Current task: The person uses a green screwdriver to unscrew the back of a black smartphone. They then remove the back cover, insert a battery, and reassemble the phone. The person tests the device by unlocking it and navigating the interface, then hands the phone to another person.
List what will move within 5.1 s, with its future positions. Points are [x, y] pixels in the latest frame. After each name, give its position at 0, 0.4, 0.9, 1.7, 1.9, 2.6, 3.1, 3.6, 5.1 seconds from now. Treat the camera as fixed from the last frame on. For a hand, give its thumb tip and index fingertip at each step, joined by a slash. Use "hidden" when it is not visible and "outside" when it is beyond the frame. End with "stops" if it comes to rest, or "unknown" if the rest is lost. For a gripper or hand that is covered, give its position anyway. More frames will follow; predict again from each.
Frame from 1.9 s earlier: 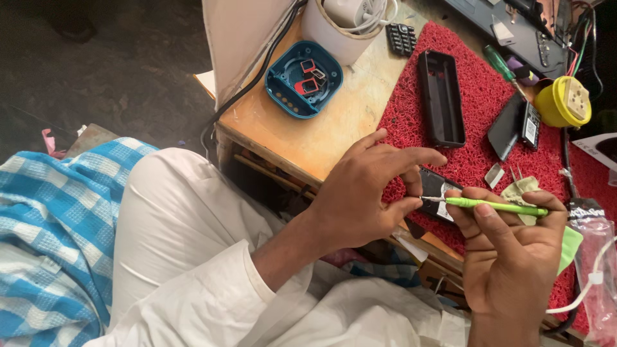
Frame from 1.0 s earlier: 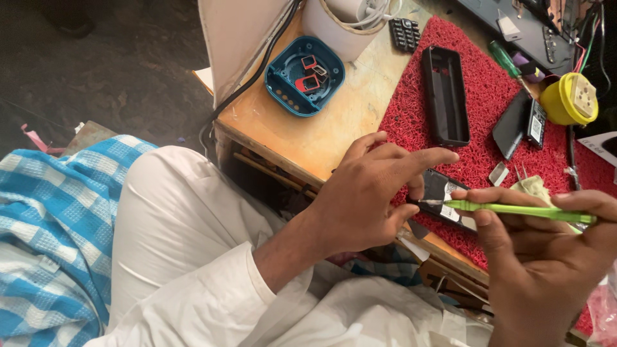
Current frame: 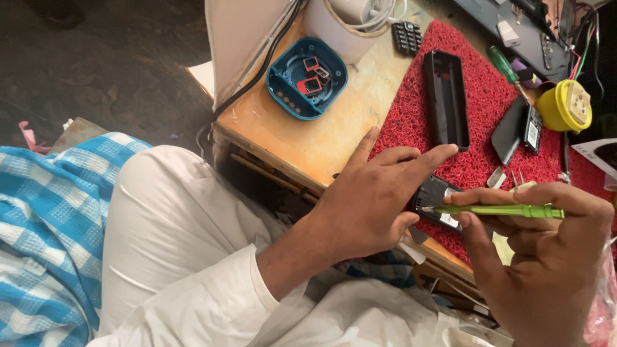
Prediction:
lime green screwdriver: [496, 210] [493, 210] [489, 211] [491, 205] [479, 209] [480, 208] [472, 208] [473, 211] [479, 204]
black keypad phone body with open back: [445, 203] [447, 203] [443, 200] [446, 199] [440, 198] [448, 203] [436, 196] stops
left hand: [415, 225]/[451, 142] [413, 225]/[443, 139] [413, 225]/[438, 141] [412, 222]/[427, 142] [410, 222]/[426, 142] [411, 222]/[423, 146] [412, 221]/[425, 144] [412, 223]/[425, 146] [413, 223]/[432, 145]
right hand: [466, 216]/[527, 192] [455, 214]/[525, 192] [469, 215]/[520, 197] [450, 208]/[528, 187] [450, 217]/[484, 212] [436, 212]/[509, 185] [447, 215]/[499, 192] [444, 211]/[493, 190] [440, 209]/[507, 186]

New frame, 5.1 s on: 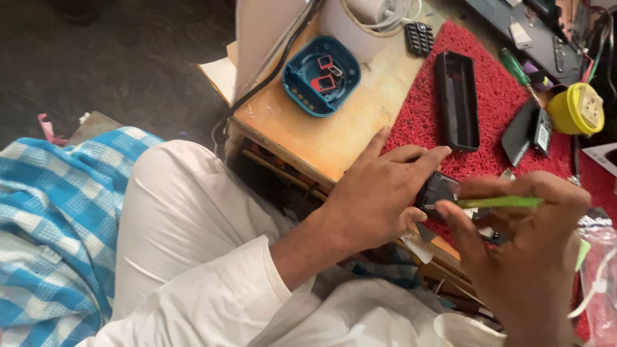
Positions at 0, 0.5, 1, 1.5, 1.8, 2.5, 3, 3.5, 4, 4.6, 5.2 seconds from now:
lime green screwdriver: [490, 202] [490, 206] [488, 203] [487, 203] [496, 221] [490, 204] [486, 209] [492, 206] [491, 205] [483, 212] [539, 213]
black keypad phone body with open back: [443, 196] [457, 204] [458, 207] [455, 206] [456, 202] [460, 205] [458, 207] [460, 203] [457, 200] [443, 197] [472, 220]
left hand: [422, 222]/[444, 146] [423, 224]/[442, 149] [423, 225]/[440, 149] [421, 227]/[437, 152] [423, 227]/[437, 150] [420, 226]/[437, 150] [422, 226]/[437, 152] [423, 225]/[439, 150] [422, 224]/[435, 150] [420, 223]/[434, 149] [444, 238]/[479, 138]
right hand: [451, 208]/[518, 185] [461, 218]/[519, 193] [466, 213]/[519, 183] [480, 216]/[514, 186] [465, 214]/[529, 205] [476, 216]/[519, 187] [471, 220]/[515, 194] [476, 216]/[523, 189] [472, 220]/[518, 193] [462, 213]/[509, 197] [522, 223]/[582, 204]

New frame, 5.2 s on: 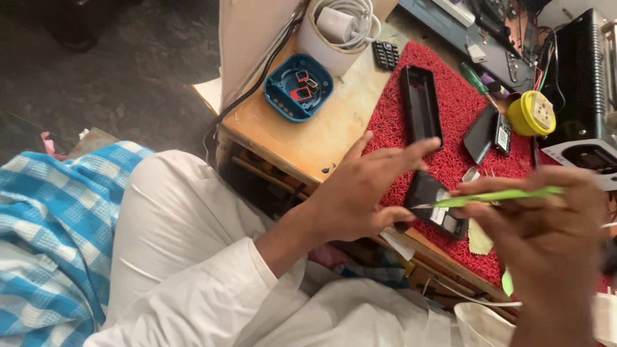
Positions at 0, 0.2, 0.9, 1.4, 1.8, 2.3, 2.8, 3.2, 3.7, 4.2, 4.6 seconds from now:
lime green screwdriver: [492, 197] [547, 209] [524, 201] [562, 219] [534, 228] [523, 228] [524, 223] [519, 218] [509, 208] stops
black keypad phone body with open back: [436, 205] [475, 181] [478, 198] [484, 157] [485, 156] [482, 159] [485, 160] [491, 159] [493, 160] [495, 164] [497, 165]
left hand: [415, 225]/[434, 134] [478, 216]/[472, 123] [494, 174]/[488, 159] [494, 165]/[488, 133] [487, 173]/[493, 135] [486, 175]/[491, 137] [486, 179]/[493, 140] [488, 179]/[495, 139] [492, 180]/[498, 140] [489, 186]/[501, 142] [488, 185]/[504, 145]
right hand: [479, 207]/[524, 185] [552, 215]/[593, 208] [529, 204]/[541, 207] [555, 222]/[583, 238] [521, 228]/[549, 242] [509, 237]/[533, 239] [523, 224]/[535, 230] [511, 222]/[529, 216] [500, 220]/[522, 213] [507, 224]/[513, 207] [517, 228]/[513, 225]

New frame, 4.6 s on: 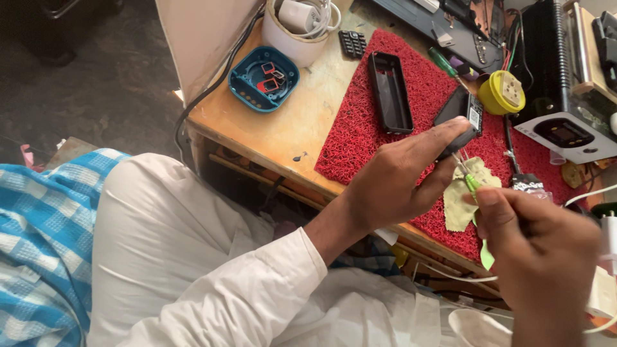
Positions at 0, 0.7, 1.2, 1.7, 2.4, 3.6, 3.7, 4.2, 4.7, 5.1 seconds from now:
lime green screwdriver: [473, 186] [466, 191] [465, 186] [466, 188] [473, 199] [469, 195] [481, 200] [466, 194] [468, 186] [461, 186]
black keypad phone body with open back: [457, 142] [441, 137] [445, 136] [449, 139] [447, 144] [456, 143] [460, 143] [459, 141] [455, 137] [449, 137]
left hand: [451, 162]/[461, 121] [443, 154]/[446, 112] [441, 154]/[447, 114] [447, 159]/[449, 118] [453, 156]/[446, 129] [448, 155]/[457, 130] [455, 152]/[457, 134] [451, 154]/[458, 131] [446, 151]/[451, 130] [444, 149]/[449, 131]
right hand: [486, 203]/[483, 201] [462, 190]/[460, 185] [461, 200]/[463, 190] [463, 199]/[462, 194] [460, 213]/[477, 200] [462, 198]/[465, 195] [471, 201]/[488, 195] [466, 208]/[471, 202] [465, 199]/[480, 196] [454, 192]/[460, 192]

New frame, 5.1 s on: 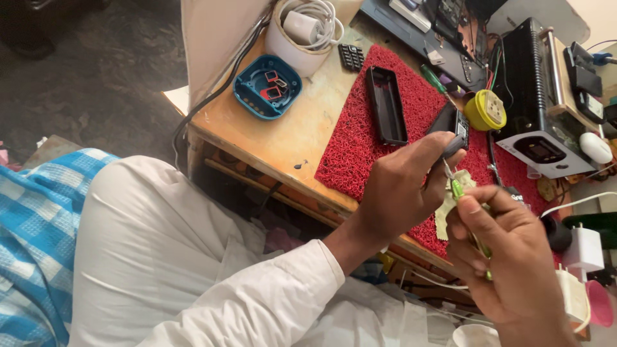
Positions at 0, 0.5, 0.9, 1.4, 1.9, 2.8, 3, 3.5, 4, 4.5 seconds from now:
lime green screwdriver: [459, 194] [455, 189] [466, 201] [458, 195] [465, 192] [465, 194] [467, 193] [469, 193] [467, 173] [460, 192]
black keypad phone body with open back: [451, 147] [449, 146] [449, 149] [455, 151] [394, 152] [414, 165] [414, 158] [421, 150] [427, 150] [378, 141]
left hand: [446, 158]/[452, 141] [445, 154]/[450, 135] [449, 160]/[452, 136] [448, 163]/[454, 143] [408, 119]/[410, 101] [432, 149]/[433, 132] [435, 150]/[435, 132] [442, 152]/[441, 136] [449, 154]/[449, 131] [361, 99]/[360, 86]
right hand: [452, 200]/[457, 200] [465, 199]/[470, 193] [458, 204]/[478, 199] [468, 207]/[476, 206] [458, 192]/[469, 177] [453, 187]/[467, 169] [458, 190]/[473, 168] [459, 188]/[475, 170] [468, 184]/[477, 172] [457, 208]/[462, 186]

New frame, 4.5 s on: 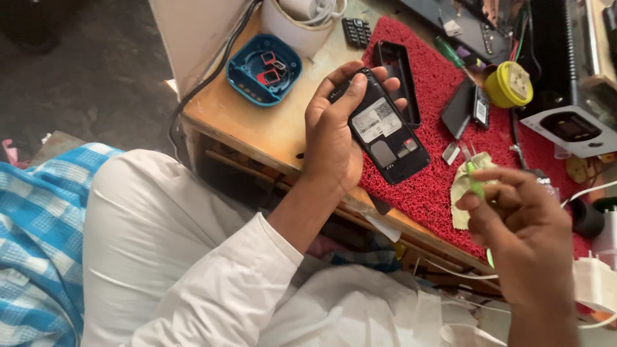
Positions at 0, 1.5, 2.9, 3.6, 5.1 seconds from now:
lime green screwdriver: [474, 179] hidden hidden [518, 220] [518, 220]
black keypad phone body with open back: [380, 126] [423, 160] stops
black touchscreen smartphone: hidden [490, 251] [475, 221] [455, 223] [457, 217]
left hand: [360, 80]/[360, 66] [385, 91]/[396, 82] [461, 198]/[473, 180] [440, 193]/[453, 184] [442, 186]/[454, 175]
right hand: [470, 197]/[475, 173] [518, 315]/[496, 240] [442, 254]/[467, 215] [454, 269]/[444, 222] [431, 285]/[473, 221]

